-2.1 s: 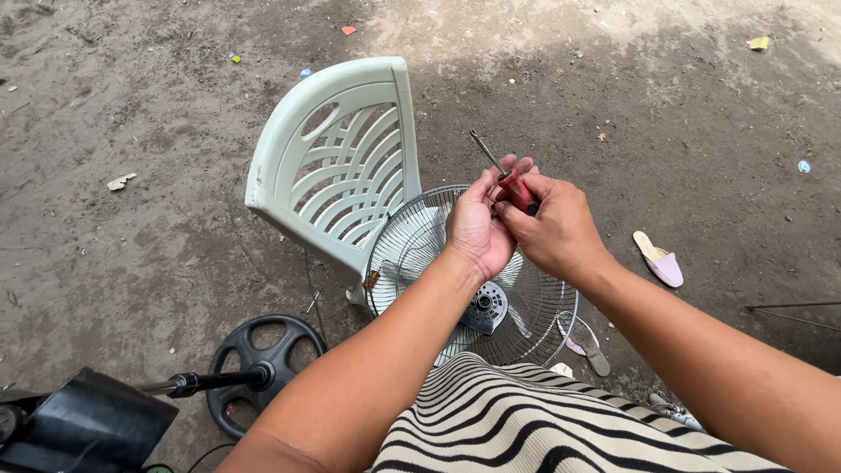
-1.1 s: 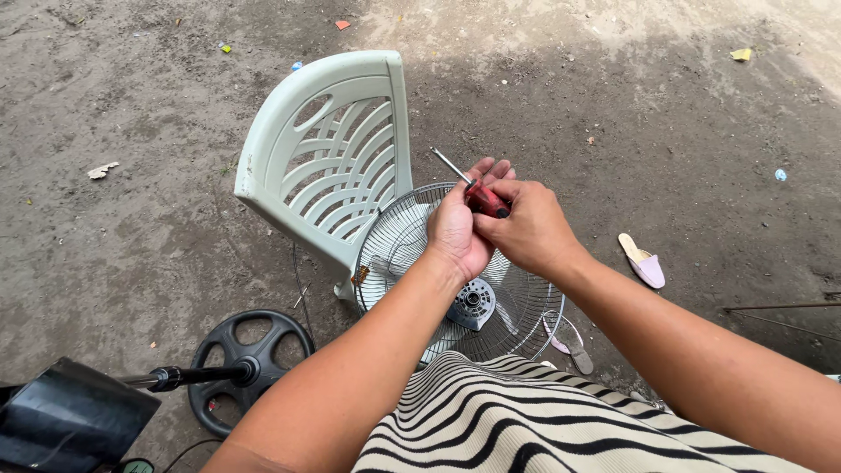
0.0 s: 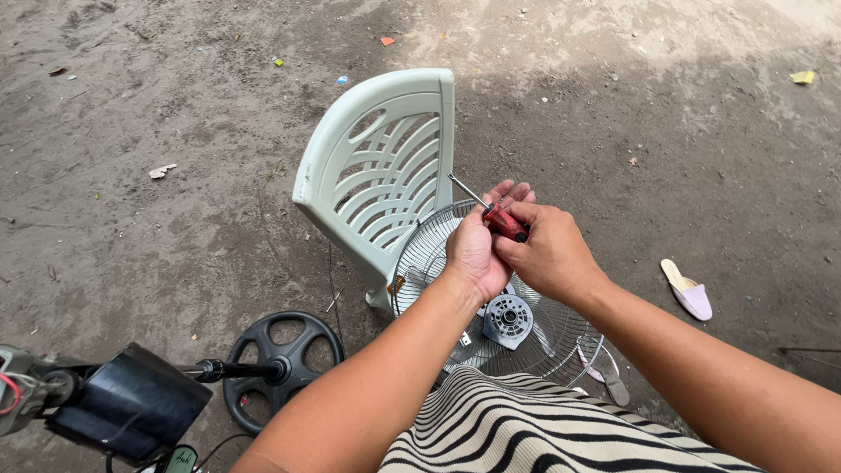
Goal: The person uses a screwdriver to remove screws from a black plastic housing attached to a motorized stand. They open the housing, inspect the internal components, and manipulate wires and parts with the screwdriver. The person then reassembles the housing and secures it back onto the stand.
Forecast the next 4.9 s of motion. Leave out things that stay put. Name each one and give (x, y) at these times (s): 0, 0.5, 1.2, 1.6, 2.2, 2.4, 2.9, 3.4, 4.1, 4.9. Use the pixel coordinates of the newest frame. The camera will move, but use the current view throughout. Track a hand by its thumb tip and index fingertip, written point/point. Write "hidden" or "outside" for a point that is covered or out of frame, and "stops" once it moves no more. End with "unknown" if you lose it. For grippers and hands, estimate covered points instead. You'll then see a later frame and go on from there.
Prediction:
red-handled screwdriver: (495, 215) (420, 216) (290, 241) (212, 302) (98, 382) (88, 358) (98, 295) (92, 333) (73, 338) (80, 337)
bunch of small screws: hidden hidden (302, 265) hidden hidden hidden hidden (139, 431) (133, 432) (126, 433)
left hand: (487, 196)/(509, 185) (417, 191)/(440, 178) (268, 241)/(281, 216) (238, 347)/(203, 305) (141, 431)/(138, 412) (141, 439)/(124, 418) (128, 414)/(130, 397) (62, 452)/(93, 410) (99, 400)/(106, 396) (105, 435)/(78, 410)
right hand: (496, 240)/(496, 222) (422, 241)/(421, 222) (295, 277)/(302, 263) (224, 338)/(233, 329) (104, 417)/(127, 409) (88, 391)/(128, 387) (125, 321)/(144, 312) (123, 360)/(137, 339) (113, 356)/(129, 351) (112, 365)/(133, 350)

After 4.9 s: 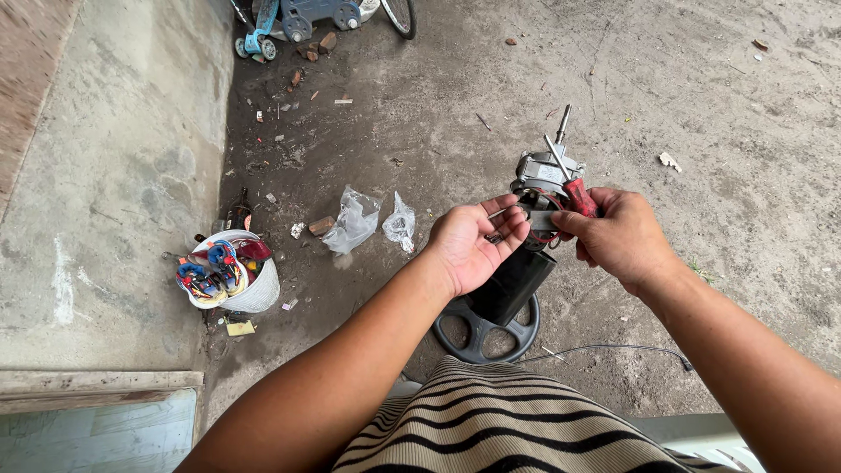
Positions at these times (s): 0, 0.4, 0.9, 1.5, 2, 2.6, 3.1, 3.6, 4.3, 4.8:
red-handled screwdriver: (576, 191) (574, 194) (605, 194) (458, 223) (476, 380) outside outside outside outside outside
bunch of small screws: (495, 235) (493, 228) (485, 226) hidden hidden hidden outside outside outside outside
left hand: (495, 223)/(512, 201) (475, 189)/(510, 183) (491, 215)/(506, 170) (441, 198)/(491, 200) (490, 324)/(500, 335) outside outside outside outside outside
right hand: (553, 217)/(566, 227) (548, 221)/(564, 228) (578, 209)/(588, 226) (437, 248)/(459, 252) (459, 399)/(479, 392) outside outside outside outside outside

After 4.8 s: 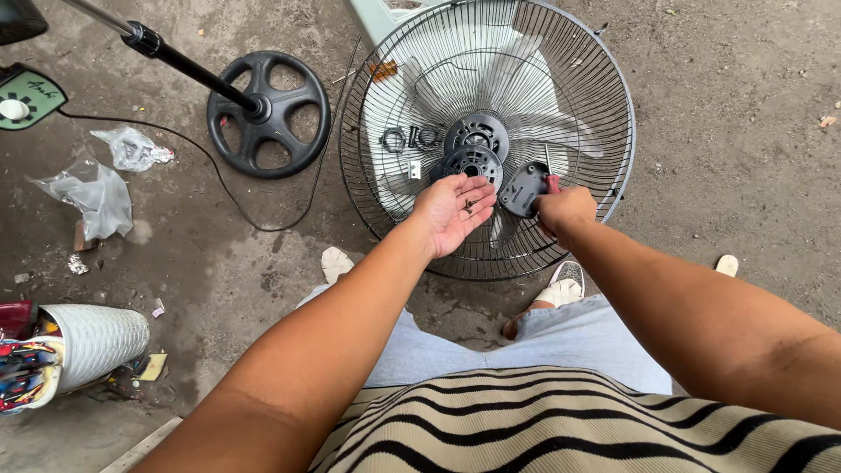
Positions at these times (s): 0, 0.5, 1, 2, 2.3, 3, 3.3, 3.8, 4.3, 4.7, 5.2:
red-handled screwdriver: (552, 183) (570, 139) (567, 32) hidden outside outside outside (92, 131) (118, 236) (50, 202) outside
black plastic housing cover: (524, 191) (526, 159) (505, 55) outside outside (217, 15) (200, 31) (37, 100) (50, 185) (7, 185) outside
green-faced fan control panel: (24, 100) (24, 100) (24, 100) (24, 100) (24, 100) (24, 100) (24, 100) (24, 100) (24, 100) (24, 100) (82, 94)
bunch of small screws: (469, 206) (464, 185) (445, 163) (366, 68) hidden hidden hidden (156, 145) (92, 211) hidden hidden
left hand: (462, 175)/(485, 181) (477, 150)/(490, 150) (491, 61)/(511, 36) (332, 9)/outside (310, 13)/(392, 13) outside (8, 7)/(250, 6) (86, 66)/(156, 59) (56, 165)/(89, 148) outside/(15, 218) outside
right hand: (536, 204)/(546, 210) (549, 173)/(557, 182) (484, 100)/(526, 78) unknown

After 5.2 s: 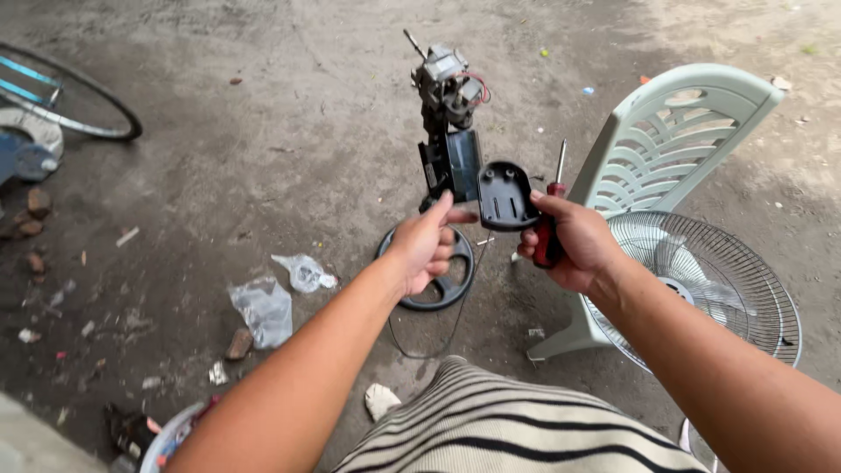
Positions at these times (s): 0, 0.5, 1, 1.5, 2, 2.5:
red-handled screwdriver: (553, 205) (497, 221) (485, 234) (505, 223) (522, 191) (520, 178)
black plastic housing cover: (506, 196) (464, 219) (455, 236) (487, 229) (490, 199) (489, 187)
green-faced fan control panel: (413, 227) (397, 222) (400, 221) (445, 232) (470, 168) (494, 153)
left hand: (450, 202)/(469, 225) (394, 239)/(382, 231) (399, 236)/(387, 233) (430, 208)/(416, 233) (462, 143)/(448, 167) (491, 128)/(473, 162)
right hand: (533, 192)/(534, 207) (482, 228)/(486, 228) (470, 242)/(473, 246) (489, 235)/(495, 210) (509, 198)/(503, 186) (493, 194)/(497, 180)

